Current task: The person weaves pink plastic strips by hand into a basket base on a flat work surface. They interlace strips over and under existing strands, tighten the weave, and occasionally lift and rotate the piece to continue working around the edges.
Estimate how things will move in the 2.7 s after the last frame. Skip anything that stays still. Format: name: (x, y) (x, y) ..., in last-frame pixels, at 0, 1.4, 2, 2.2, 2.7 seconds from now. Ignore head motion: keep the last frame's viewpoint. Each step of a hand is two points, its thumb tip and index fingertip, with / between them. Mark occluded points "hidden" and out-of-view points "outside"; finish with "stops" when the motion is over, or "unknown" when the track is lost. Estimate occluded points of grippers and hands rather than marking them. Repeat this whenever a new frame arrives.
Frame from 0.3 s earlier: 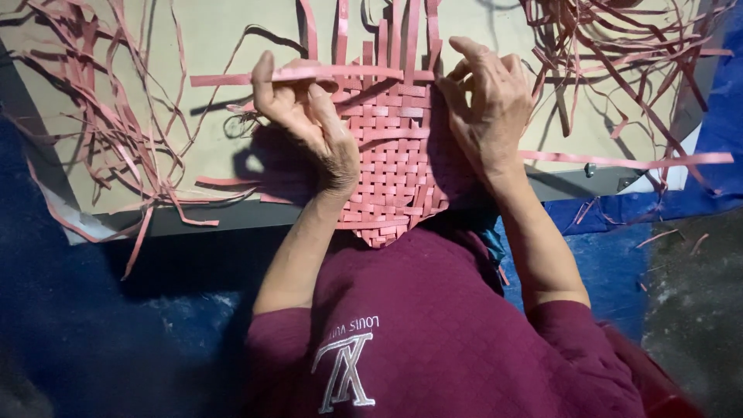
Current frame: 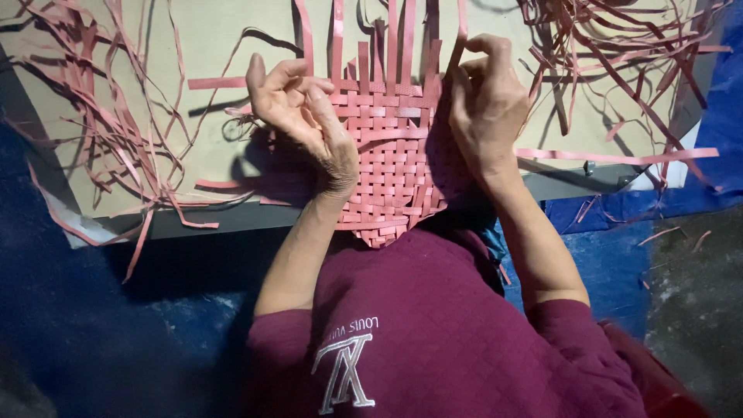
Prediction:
pink plastic weaving strip: (316, 85) (329, 84) (333, 84) (336, 82) (339, 83)
left hand: (308, 88)/(257, 64) (313, 80)/(291, 47) (316, 78)/(304, 49) (319, 73)/(320, 51) (326, 72)/(335, 54)
right hand: (474, 65)/(472, 48) (513, 58)/(527, 12) (516, 56)/(518, 27) (470, 73)/(476, 37) (480, 55)/(473, 55)

